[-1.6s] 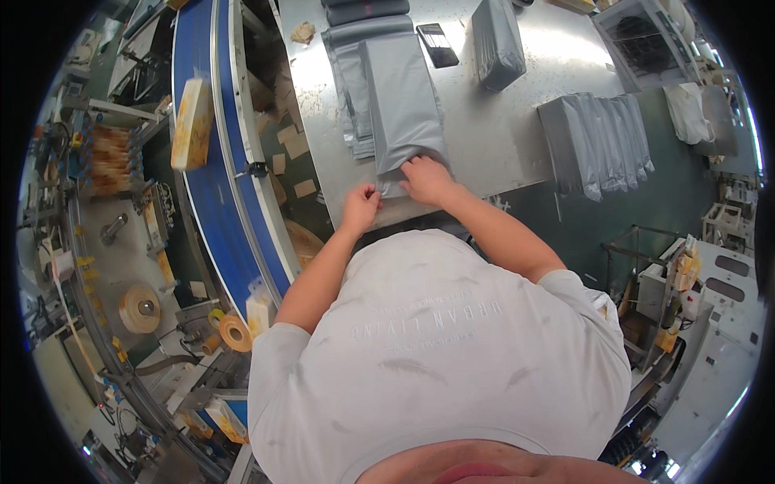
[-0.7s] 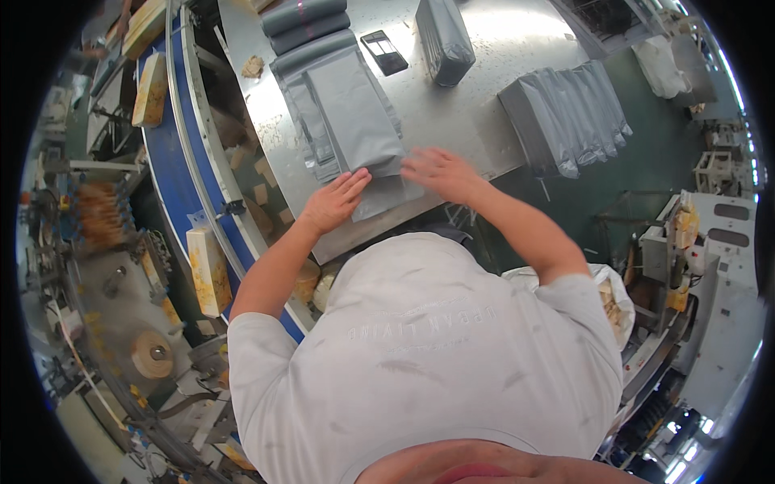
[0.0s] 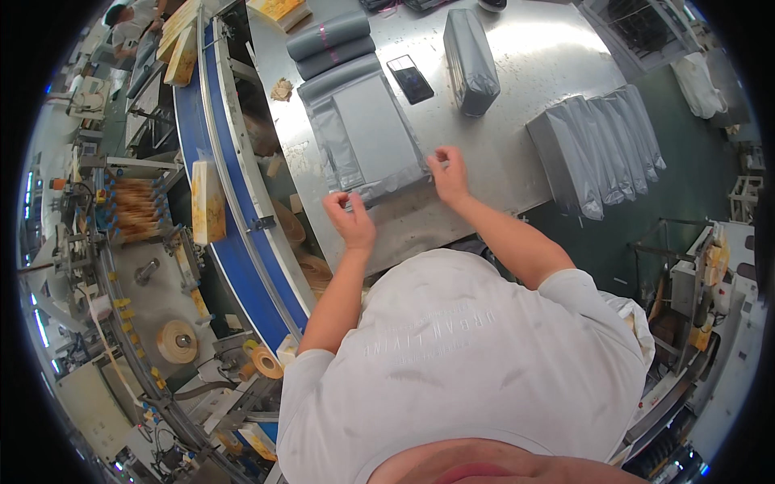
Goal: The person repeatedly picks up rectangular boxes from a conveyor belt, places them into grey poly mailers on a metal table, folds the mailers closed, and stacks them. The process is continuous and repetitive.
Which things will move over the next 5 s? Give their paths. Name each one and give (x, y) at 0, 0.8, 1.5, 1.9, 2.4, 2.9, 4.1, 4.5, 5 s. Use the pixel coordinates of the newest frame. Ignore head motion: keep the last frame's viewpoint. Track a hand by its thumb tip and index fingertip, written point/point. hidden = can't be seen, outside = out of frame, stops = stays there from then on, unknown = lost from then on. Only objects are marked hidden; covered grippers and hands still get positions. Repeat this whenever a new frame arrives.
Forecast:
grey poly mailer: (373, 133) (537, 161) (547, 164) stops
grey poly mailer: hidden (366, 131) (366, 131) (366, 131) (366, 131) (366, 131) (355, 106) (349, 119) (384, 165)
yellow floral tissue box: hidden hidden (281, 399) (281, 399) (262, 368) (204, 325) (399, 189) (401, 193) (403, 245)
left hand: (360, 191)/(349, 192) (390, 244)/(391, 233) (297, 328)/(282, 327) (318, 359)/(296, 342) (301, 353)/(284, 352) (232, 296)/(216, 295) (388, 161)/(367, 140) (394, 193)/(369, 171) (377, 237)/(374, 236)
right hand: (426, 159)/(434, 150) (549, 204)/(569, 186) (491, 182)/(498, 162) (479, 190)/(484, 166) (489, 200)/(488, 175) (471, 211)/(475, 187) (425, 163)/(397, 141) (410, 144)/(407, 138) (440, 218)/(442, 215)

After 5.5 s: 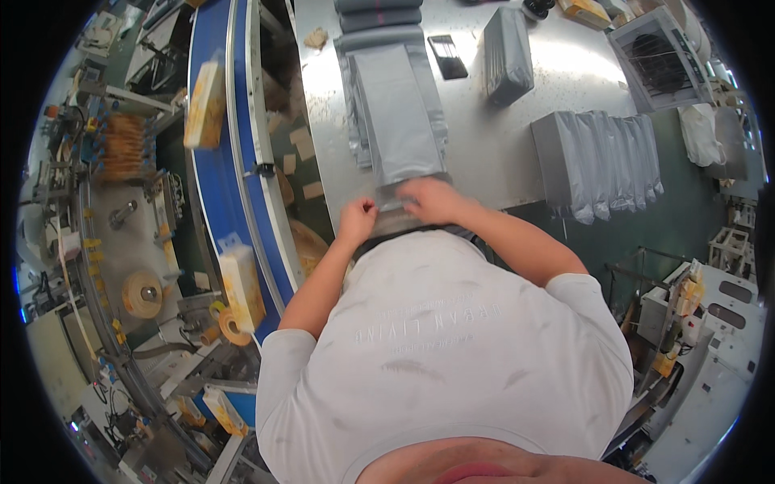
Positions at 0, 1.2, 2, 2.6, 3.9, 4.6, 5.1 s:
grey poly mailer: (397, 121) (396, 122) (395, 96) (400, 102) (540, 160) stops
yellow floral tissue box: hidden hidden hidden hidden (291, 411) (273, 355) (209, 257)
left hand: (377, 207)/(374, 206) (369, 213)/(373, 199) (363, 151)/(360, 159) (404, 174)/(384, 144) (255, 290)/(238, 285) (284, 350)/(265, 336) (219, 262)/(187, 254)
right hand: (413, 207)/(411, 198) (523, 276)/(519, 273) (434, 135)/(435, 146) (425, 138)/(433, 130) (496, 180)/(509, 162) (488, 186)/(496, 176) (471, 183)/(479, 165)

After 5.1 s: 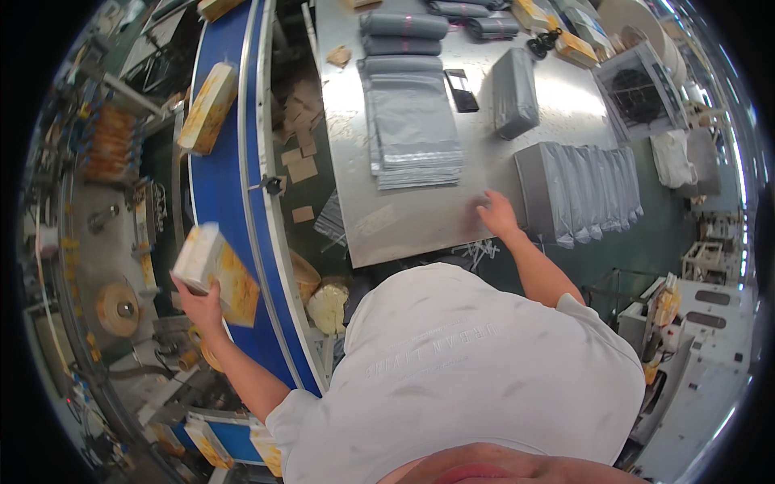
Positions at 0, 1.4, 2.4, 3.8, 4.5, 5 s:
grey poly mailer: (414, 123) (390, 107) (415, 149) (420, 142) (424, 124) (548, 199)
yellow floral tissue box: (218, 275) (471, 180) hidden hidden hidden hidden
left hand: (217, 283)/(181, 271) (414, 177)/(402, 156) (391, 225)/(382, 224) (390, 208)/(389, 207) (421, 197)/(401, 174) (417, 236)/(418, 227)
right hand: (476, 210)/(482, 193) (445, 151)/(442, 145) (451, 223)/(454, 223) (458, 200)/(454, 198) (433, 163)/(440, 158) (502, 237)/(516, 215)

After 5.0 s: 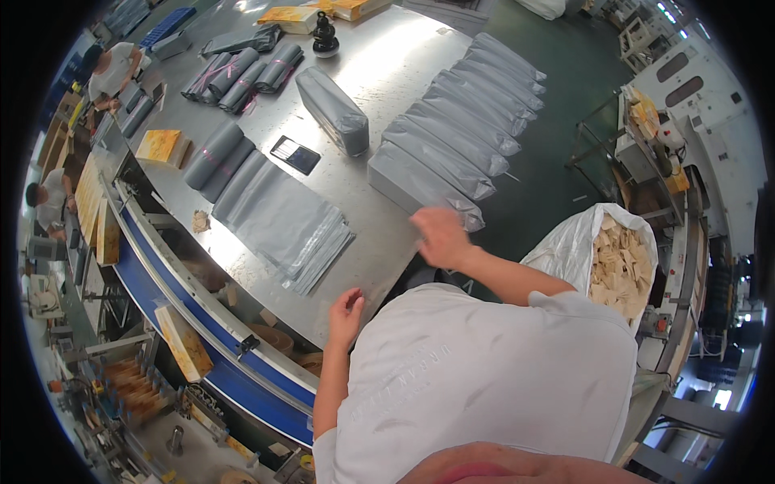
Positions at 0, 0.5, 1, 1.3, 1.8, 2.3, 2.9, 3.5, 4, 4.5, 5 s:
grey poly mailer: (286, 224) (286, 224) (286, 224) (286, 224) (286, 224) (286, 224) (272, 213) (261, 220) (284, 198) (304, 232) (306, 238)
yellow floral tissue box: hidden hidden hidden (376, 467) (329, 442) (300, 314) (336, 278) (340, 266) (346, 273) hidden hidden
left hand: (362, 299)/(359, 290) (364, 304)/(359, 295) (335, 334)/(335, 334) (342, 420)/(332, 424) (337, 435)/(317, 441) (285, 309)/(275, 301) (294, 262)/(274, 251) (315, 261)/(303, 262) (308, 269)/(304, 267) (345, 300)/(340, 308) (344, 307)/(346, 305)
right hand: (426, 241)/(419, 215) (418, 209)/(420, 187) (425, 198)/(425, 179) (406, 219)/(399, 197) (398, 235)/(391, 213) (332, 281)/(314, 249) (326, 226)/(308, 215) (331, 222)/(321, 217) (353, 231)/(353, 229) (383, 269)/(386, 264) (352, 305)/(350, 301)

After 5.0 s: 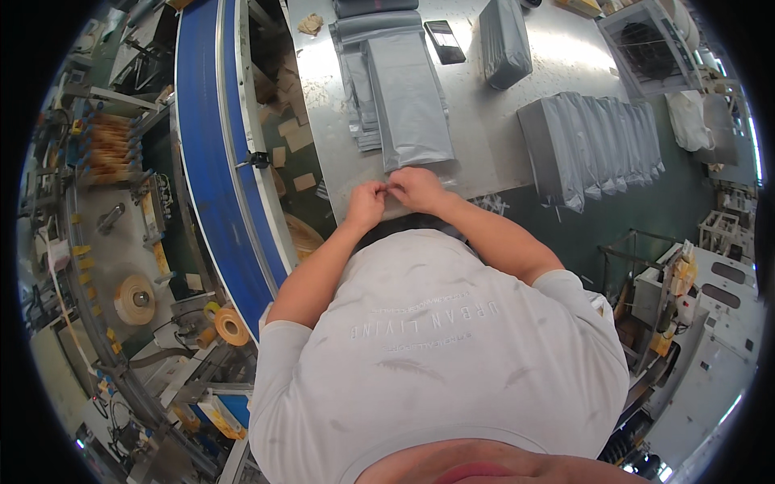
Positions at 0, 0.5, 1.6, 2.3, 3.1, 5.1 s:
grey poly mailer: (408, 106) (409, 108) (403, 83) (527, 145) stops
grey poly mailer: hidden hidden hidden (395, 88) (395, 88) (387, 53)
yellow floral tissue box: hidden hidden hidden hidden (287, 362) (422, 151)
left hand: (384, 190)/(386, 190) (385, 188)/(395, 175) (406, 145)/(387, 124) (397, 198)/(395, 190) (294, 355)/(276, 351) (404, 125)/(384, 108)
right hand: (394, 193)/(396, 188) (504, 239)/(499, 230) (422, 128)/(432, 113) (490, 174)/(503, 155) (487, 164)/(495, 148) (442, 103)/(436, 85)

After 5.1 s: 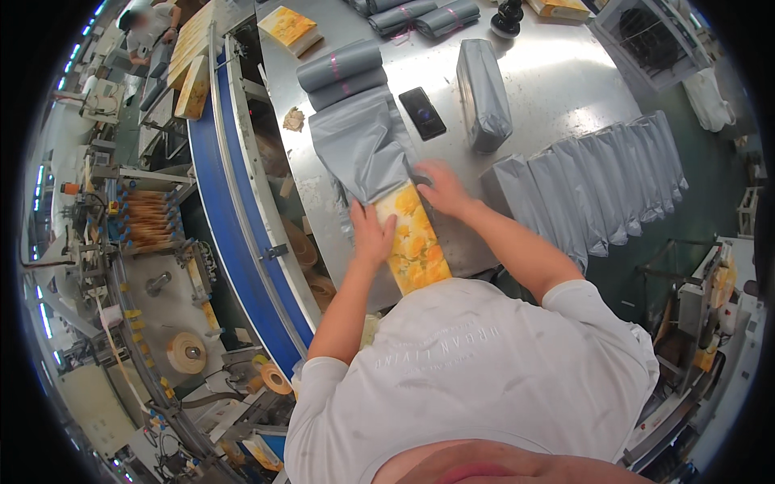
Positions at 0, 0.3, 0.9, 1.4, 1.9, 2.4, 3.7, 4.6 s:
grey poly mailer: (361, 148) (359, 152) (386, 187) (383, 189) (390, 194) (377, 188) (491, 223) (491, 223)
yellow floral tissue box: hidden hidden hidden hidden hidden hidden (283, 366) (250, 301)
left hand: (391, 217)/(370, 203) (368, 214)/(359, 206) (379, 267)/(376, 268) (379, 276)/(381, 272) (374, 287)/(374, 274) (371, 261)/(369, 260) (391, 289)/(392, 279) (262, 300)/(247, 302)
right hand: (423, 188)/(414, 170) (419, 190)/(416, 186) (447, 260)/(451, 261) (384, 279)/(381, 272) (531, 329)/(530, 325) (437, 237)/(431, 234) (452, 280)/(459, 252) (445, 259)/(447, 235)

